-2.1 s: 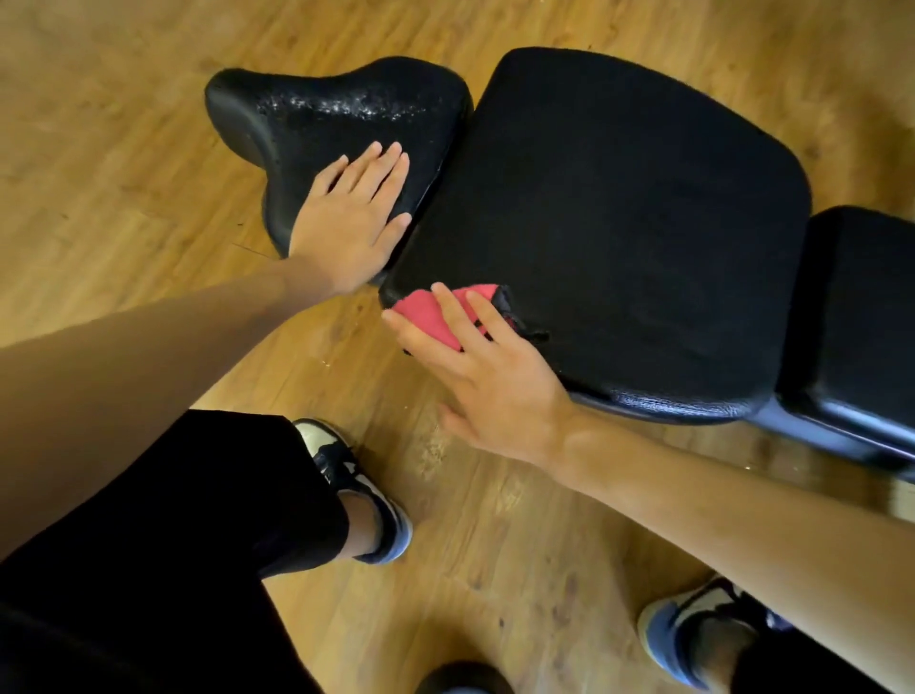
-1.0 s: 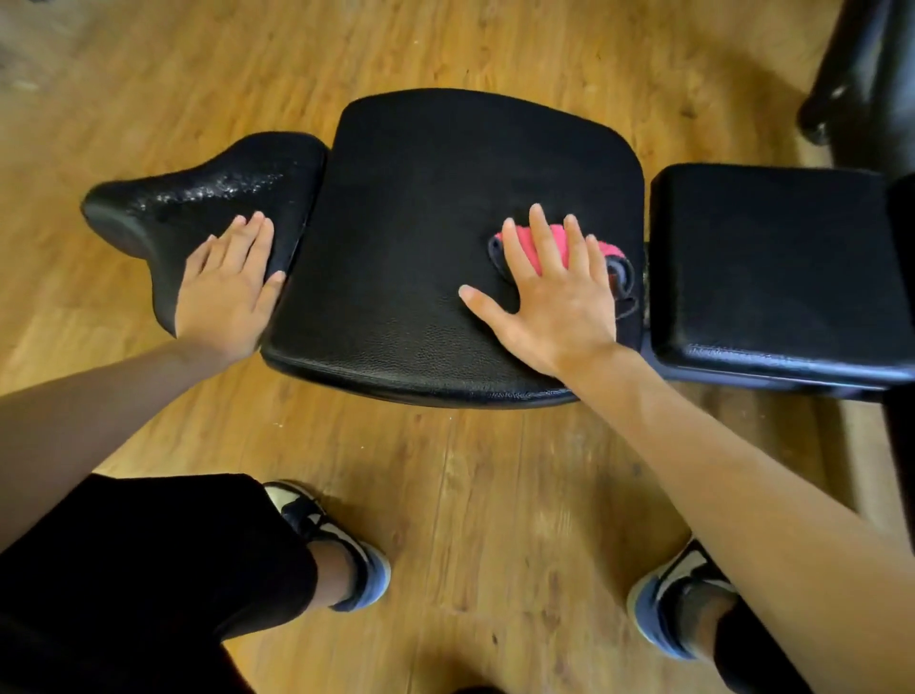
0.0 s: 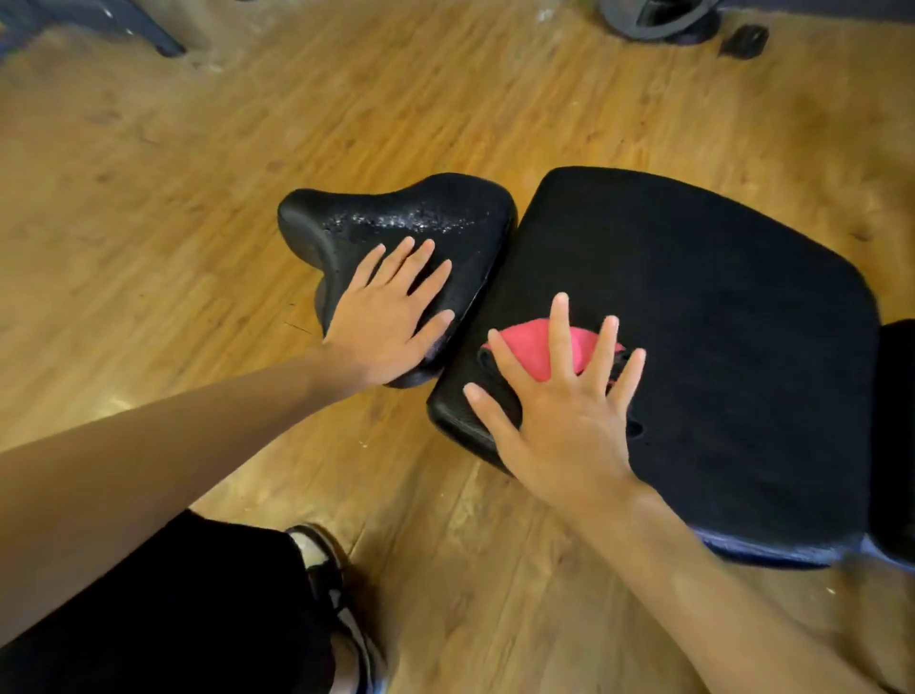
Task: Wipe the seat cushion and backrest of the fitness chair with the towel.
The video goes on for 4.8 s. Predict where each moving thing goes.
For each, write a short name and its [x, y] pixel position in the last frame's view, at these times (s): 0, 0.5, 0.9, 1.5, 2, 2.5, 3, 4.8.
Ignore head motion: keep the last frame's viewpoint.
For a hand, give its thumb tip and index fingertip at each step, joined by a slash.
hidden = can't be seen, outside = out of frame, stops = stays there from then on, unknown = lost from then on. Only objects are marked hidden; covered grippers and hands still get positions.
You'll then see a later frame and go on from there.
pink towel with black trim: [555, 355] [525, 314] [419, 292] [419, 278] [432, 250] [462, 236] [436, 277] [371, 314]
left hand: [448, 309]/[443, 264] [389, 240]/[379, 190] [374, 224]/[387, 183] [368, 235]/[390, 183] [370, 241]/[387, 186] [370, 239]/[386, 187] [367, 236]/[387, 184] [352, 193]/[384, 182]
right hand: [475, 385]/[496, 340] [461, 323]/[513, 288] [345, 297]/[411, 272] [337, 303]/[402, 270] [382, 238]/[435, 215] [409, 226]/[454, 203] [379, 268]/[435, 244] [313, 338]/[323, 300]

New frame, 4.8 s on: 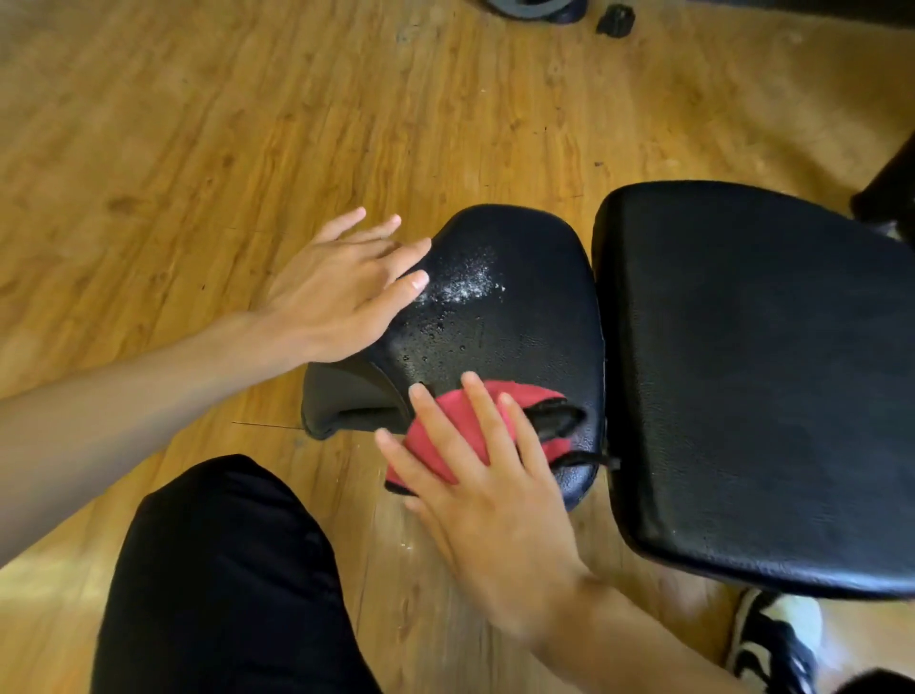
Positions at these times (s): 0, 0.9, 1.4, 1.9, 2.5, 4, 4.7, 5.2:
pink towel with black trim: [483, 429] [475, 362] [452, 355] [519, 387] [502, 234] [471, 228] [449, 280] [369, 321]
right hand: [413, 489]/[398, 426] [414, 403]/[394, 345] [396, 398]/[372, 338] [472, 428]/[458, 372] [461, 256]/[444, 218] [353, 240]/[397, 226] [362, 330]/[405, 241] [333, 433]/[325, 333]

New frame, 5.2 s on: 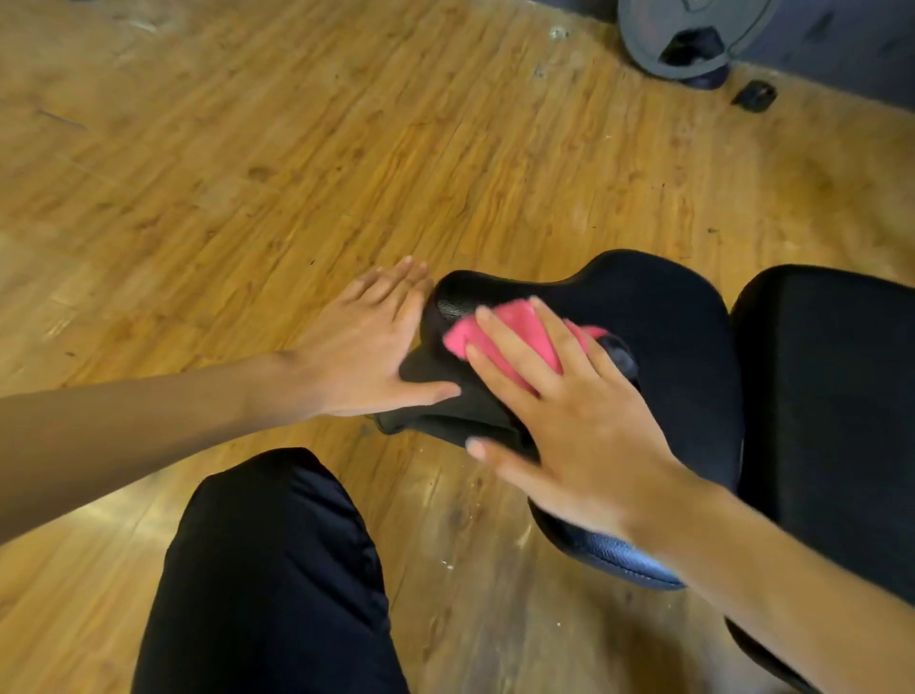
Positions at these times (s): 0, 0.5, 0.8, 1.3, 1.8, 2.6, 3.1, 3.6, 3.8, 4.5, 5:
pink towel with black trim: [529, 341] [485, 311] [560, 412] [576, 452] [662, 543] [722, 472] [728, 330] [672, 249] [730, 279] [678, 344] [672, 431]
left hand: [460, 384]/[424, 270] [417, 382]/[445, 275] [401, 340]/[448, 243] [559, 326]/[583, 235] [557, 340]/[578, 251] [547, 327]/[569, 252] [555, 340]/[560, 231] [567, 336]/[539, 241] [564, 332]/[527, 234] [679, 285]/[705, 213] [712, 305]/[729, 347]
right hand: [471, 441]/[476, 341] [411, 408]/[426, 313] [468, 538]/[508, 423] [490, 552]/[513, 453] [568, 595]/[597, 505] [629, 471]/[693, 422] [648, 339]/[702, 301] [613, 241]/[637, 238] [611, 234]/[612, 245] [598, 353]/[642, 305] [569, 378]/[632, 385]

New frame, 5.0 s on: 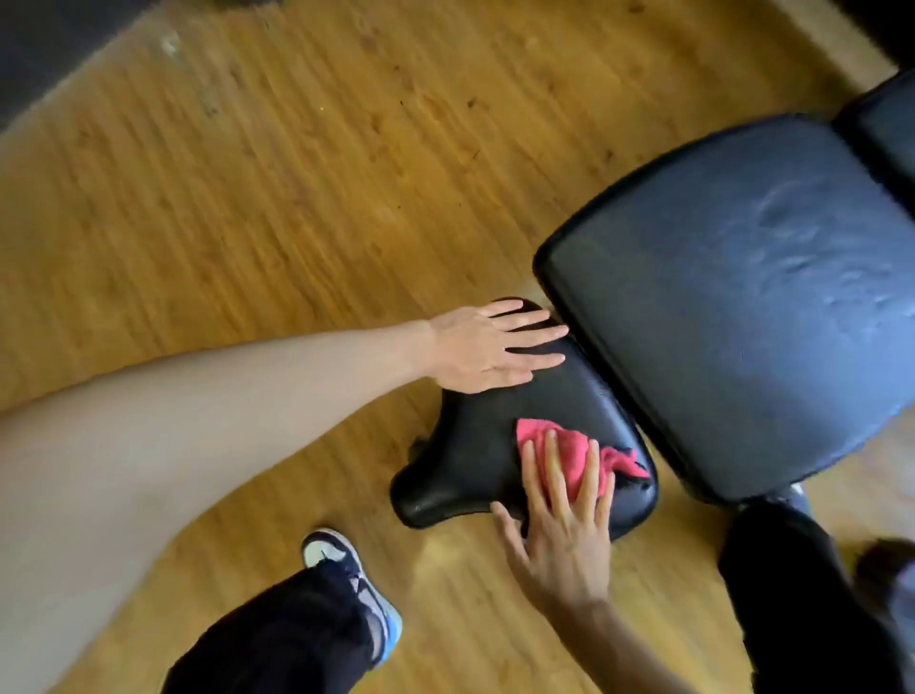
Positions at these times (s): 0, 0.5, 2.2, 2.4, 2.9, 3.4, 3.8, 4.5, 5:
pink towel with black trim: [575, 458] [543, 462] hidden [420, 469] [454, 427] [466, 409] [445, 465] [504, 342] [504, 354]
left hand: [526, 373]/[559, 354] [592, 342]/[637, 342] unknown
right hand: [504, 499]/[534, 442] [466, 456]/[521, 422] unknown

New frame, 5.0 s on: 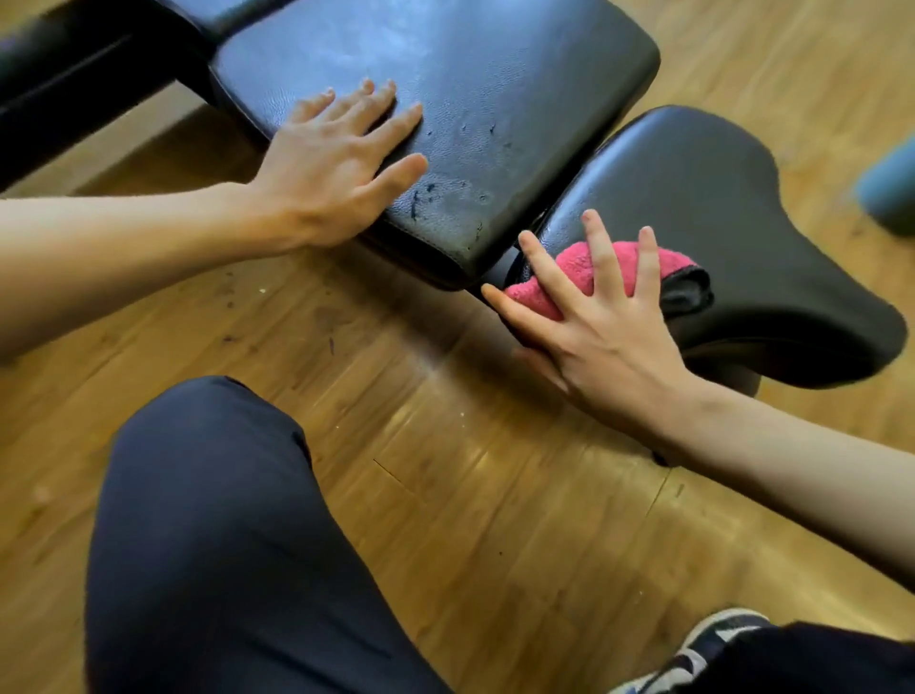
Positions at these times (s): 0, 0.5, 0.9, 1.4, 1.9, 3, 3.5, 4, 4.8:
pink towel with black trim: [600, 280] [581, 283] [648, 311] [680, 320] [688, 288] [517, 262] [398, 125] [414, 257] [383, 204]
left hand: [425, 154]/[416, 104] [424, 156]/[417, 103] [429, 161]/[415, 111] [421, 159]/[414, 108] [433, 160]/[413, 111] [378, 142]/[414, 116] [371, 129]/[409, 115] [365, 122]/[396, 108] [284, 82]/[310, 59]
right hand: [523, 335]/[501, 275] [516, 315]/[495, 262] [577, 353]/[565, 293] [618, 363]/[614, 300] [623, 336]/[588, 287] [467, 228]/[478, 157] [398, 42]/[392, 44] [411, 270]/[384, 232] [378, 224]/[346, 163]

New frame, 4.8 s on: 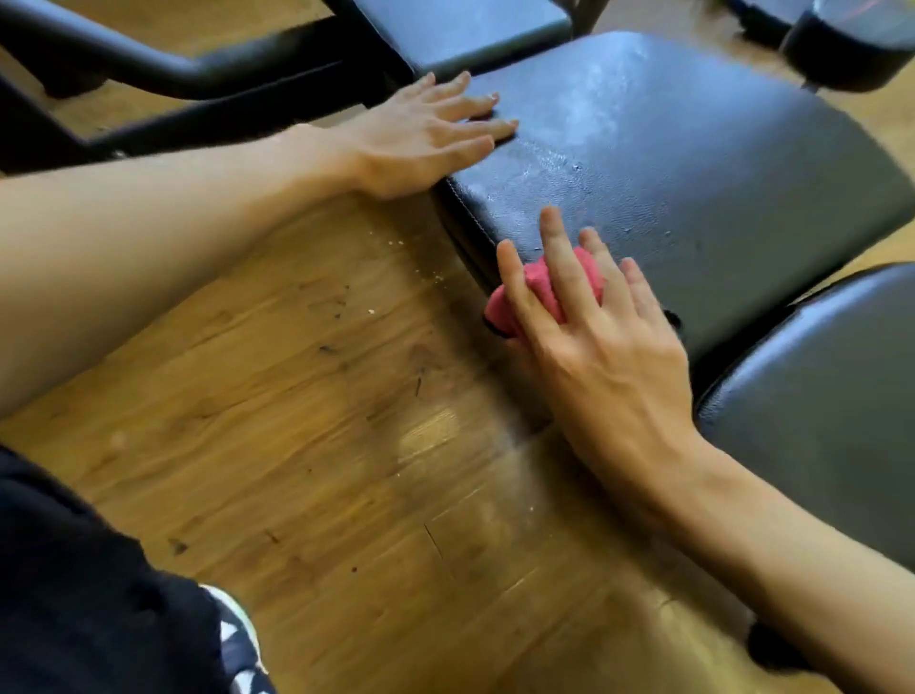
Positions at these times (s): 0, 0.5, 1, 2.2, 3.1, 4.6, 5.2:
pink towel with black trim: [555, 293] [528, 228] [590, 305] [537, 244] [554, 285] [465, 155] [463, 148]
right hand: [540, 311]/[532, 242] [484, 240]/[484, 164] [514, 286]/[527, 221] [447, 254]/[496, 175] [559, 295]/[583, 167] [445, 159]/[450, 117] [445, 169]/[446, 107]

